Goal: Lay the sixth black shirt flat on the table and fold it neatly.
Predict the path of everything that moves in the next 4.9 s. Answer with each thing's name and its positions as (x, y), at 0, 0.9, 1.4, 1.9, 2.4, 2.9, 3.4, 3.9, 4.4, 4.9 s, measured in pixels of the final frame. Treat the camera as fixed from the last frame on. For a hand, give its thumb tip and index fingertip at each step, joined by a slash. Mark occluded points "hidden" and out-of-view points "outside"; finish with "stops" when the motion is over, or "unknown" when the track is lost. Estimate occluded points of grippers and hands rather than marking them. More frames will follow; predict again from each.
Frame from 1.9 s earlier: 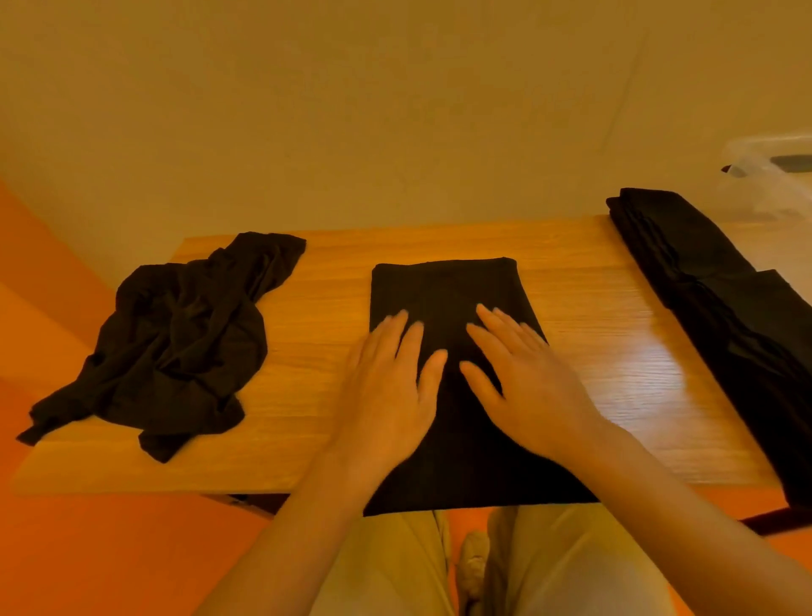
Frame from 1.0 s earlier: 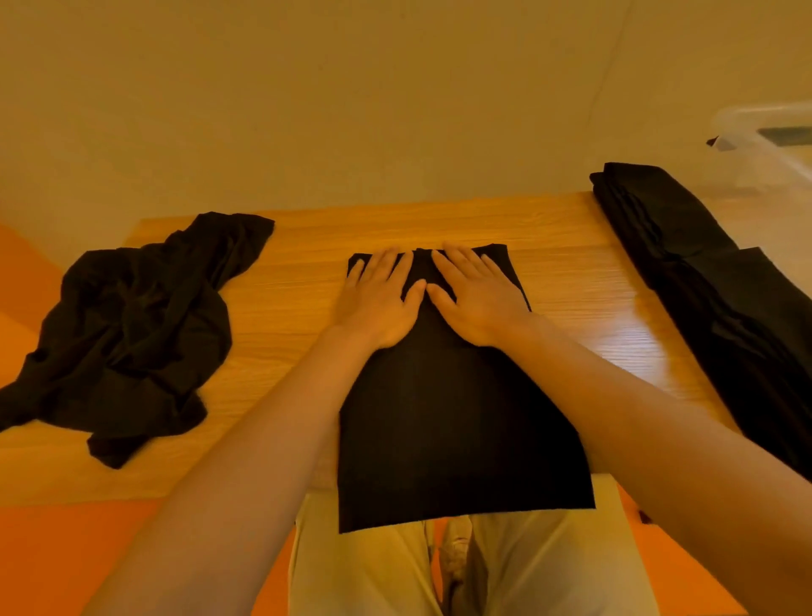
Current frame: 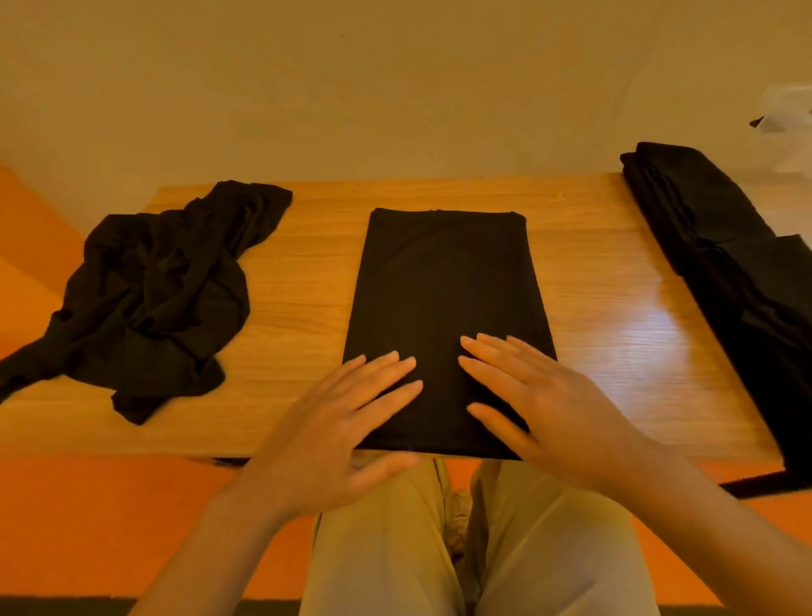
black shirt: (448, 318) (451, 338) (464, 330) (453, 320) (455, 318) (459, 320) (461, 318) (461, 316) (468, 341) (469, 357)
left hand: (417, 454)/(422, 380) (367, 454)/(384, 426) (360, 382)/(374, 362) (370, 301)/(368, 303) (419, 303)/(412, 268) (444, 350)/(431, 298) (393, 250)/(392, 225) (392, 251)/(391, 243) (389, 321)/(397, 299) (385, 393)/(388, 384)
right hand: (472, 405)/(459, 363) (526, 466)/(501, 433) (610, 396)/(575, 362) (519, 292)/(524, 286) (505, 296)/(506, 257) (491, 341)/(495, 288) (508, 247)/(503, 218) (502, 239)/(504, 234) (555, 308)/(545, 290) (579, 370)/(559, 355)

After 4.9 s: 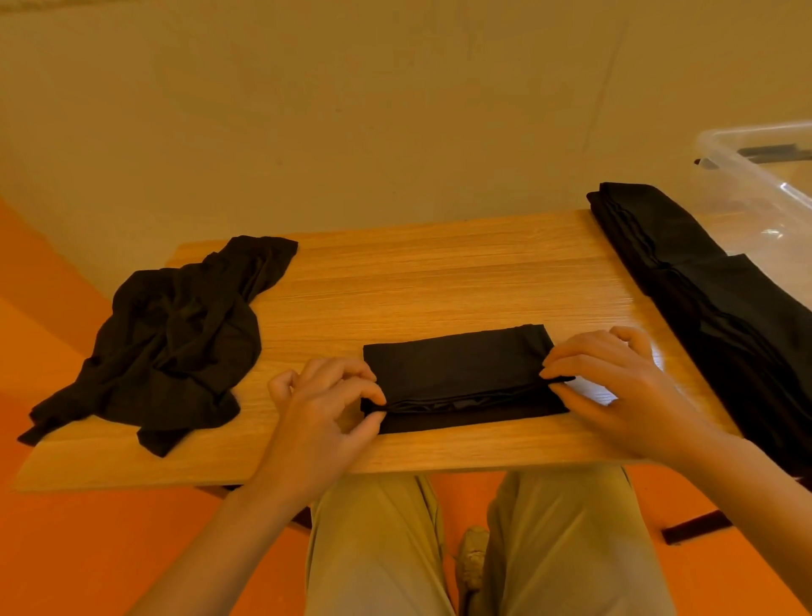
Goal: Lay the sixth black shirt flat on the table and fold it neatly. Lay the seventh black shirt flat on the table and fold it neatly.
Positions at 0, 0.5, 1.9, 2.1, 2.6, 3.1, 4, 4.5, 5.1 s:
black shirt: (459, 377) (462, 379) (522, 440) (516, 434) (645, 391) (794, 149) (767, 109) (759, 125) (589, 242)
left hand: (385, 414)/(388, 405) (453, 364)/(437, 316) (407, 361)/(404, 332) (406, 335)/(386, 335) (448, 294)/(441, 285) (581, 164)/(578, 149) (679, 174)/(676, 163) (657, 211)/(658, 194) (537, 265)/(526, 243)
right hand: (555, 382)/(539, 371) (479, 365)/(471, 319) (544, 369)/(551, 360) (548, 371)/(557, 360) (569, 343)/(577, 332) (682, 236)/(700, 223) (692, 249)/(710, 235) (657, 244)/(688, 232) (568, 268)/(574, 241)

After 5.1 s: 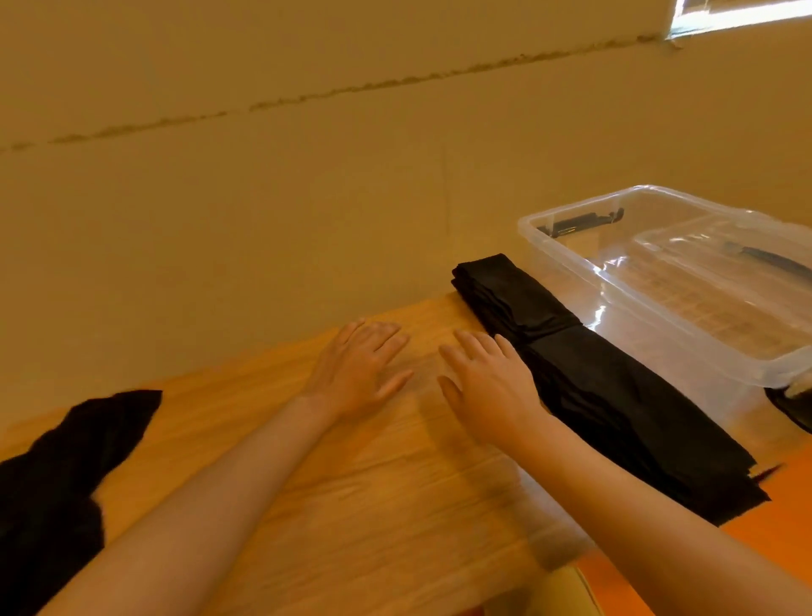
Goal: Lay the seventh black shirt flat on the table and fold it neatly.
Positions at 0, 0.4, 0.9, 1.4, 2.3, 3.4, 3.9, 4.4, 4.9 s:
black shirt: (53, 489) (53, 489) (53, 489) outside (35, 579) (131, 503) (127, 515) (121, 538) (123, 537)
left hand: (409, 370)/(399, 345) (282, 477)/(261, 435) outside outside (137, 605)/(106, 550) (133, 545)/(136, 509) (16, 525)/(48, 518) outside outside
right hand: (434, 372)/(436, 340) (297, 476)/(296, 438) (137, 614)/(128, 557) (163, 597)/(126, 556) (165, 587)/(160, 531) (307, 431)/(293, 403) (291, 402)/(285, 400) (345, 410)/(339, 400) (326, 457)/(318, 449)

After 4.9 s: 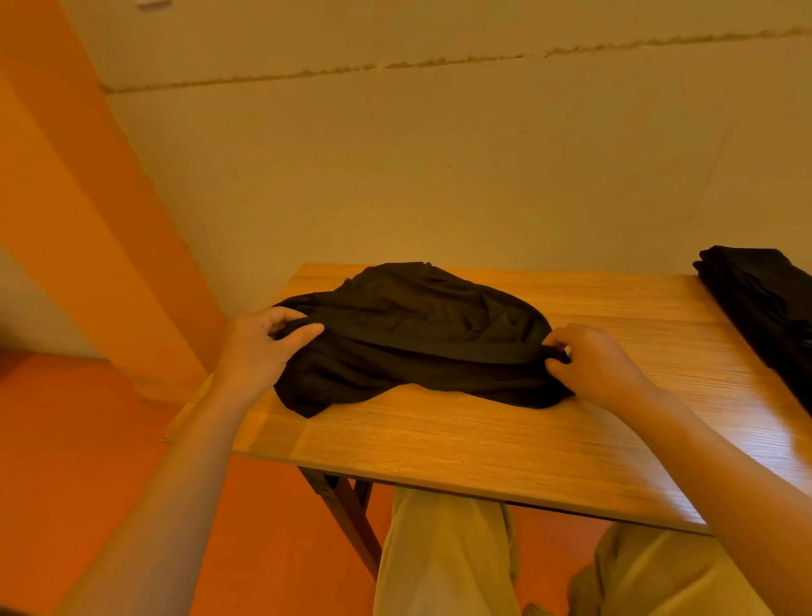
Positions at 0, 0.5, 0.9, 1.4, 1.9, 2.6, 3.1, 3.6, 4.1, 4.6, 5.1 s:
black shirt: (419, 335) (414, 336) (414, 336) (411, 331) (409, 320) (408, 338) (406, 340) (407, 340) (403, 343) (411, 338) (406, 328)
left hand: (318, 322)/(316, 318) (284, 335)/(288, 336) (311, 321)/(321, 338) (393, 341)/(385, 323) (446, 338)/(456, 339) (382, 322)/(389, 316) (380, 331)/(390, 326) (368, 335)/(374, 338) (371, 342)/(378, 343) (400, 359)/(400, 352) (423, 361)/(428, 355)
right hand: (546, 358)/(539, 350) (579, 327)/(571, 320) (555, 310)/(534, 306) (508, 320)/(497, 312) (512, 324)/(497, 314) (519, 327)/(514, 320) (463, 350)/(463, 339) (489, 333)/(481, 327) (498, 373)/(475, 351) (493, 346)/(482, 347) (441, 392)/(432, 389)

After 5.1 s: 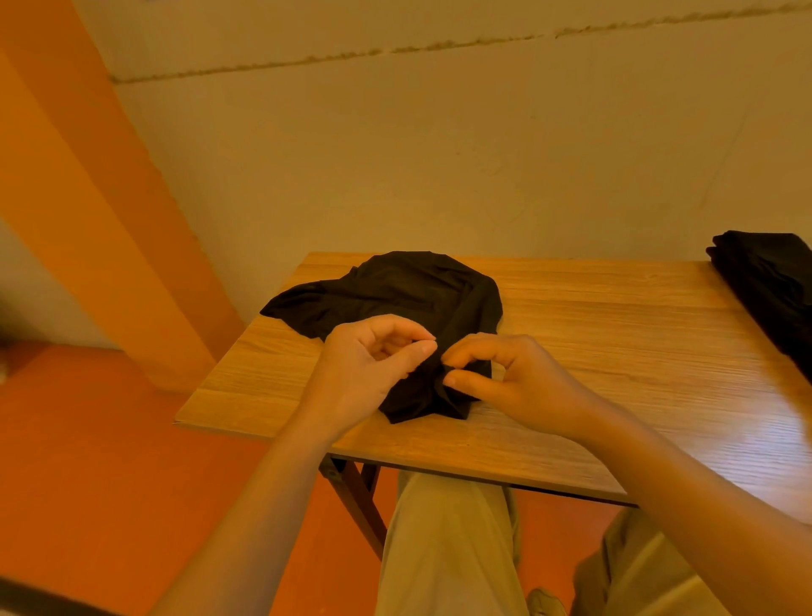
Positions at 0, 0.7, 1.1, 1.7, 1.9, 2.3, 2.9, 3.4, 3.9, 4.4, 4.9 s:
black shirt: (412, 311) (408, 265) (484, 174) (580, 167) (587, 169) (557, 172) (540, 191) (541, 203) (529, 251) (532, 233) outside
left hand: (429, 344)/(434, 338) (337, 148)/(355, 144) (327, 6)/(343, 21) (415, 17)/(397, 35) (430, 46)/(370, 59) outside/(393, 20) (354, 57)/(341, 64) (359, 103)/(355, 97) (375, 189)/(366, 181) (399, 103)/(398, 129) outside
right hand: (447, 376)/(438, 373) (559, 132)/(555, 121) outside outside outside outside outside (796, 8)/(789, 2) (741, 160)/(747, 147) (723, 100)/(729, 111) outside

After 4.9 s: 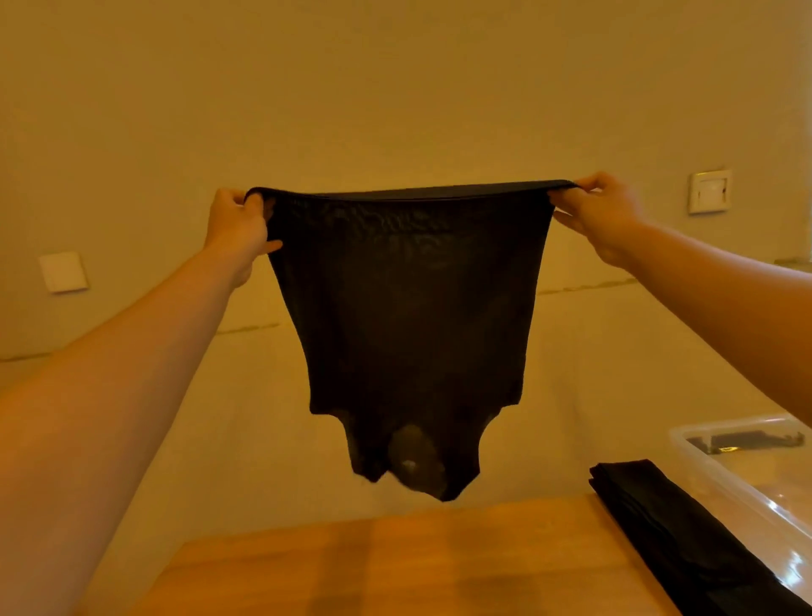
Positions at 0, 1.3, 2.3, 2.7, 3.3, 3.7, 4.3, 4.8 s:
black shirt: (412, 324) outside outside outside outside outside outside outside
left hand: (255, 195)/(256, 198) outside outside outside/(337, 579) (366, 597)/(336, 553) (378, 579)/(355, 540) outside/(393, 595) outside
right hand: (554, 191)/(570, 191) outside outside/(552, 592) (510, 607)/(510, 561) (550, 545)/(564, 517) (506, 569)/(510, 530) (506, 609)/(494, 558) outside

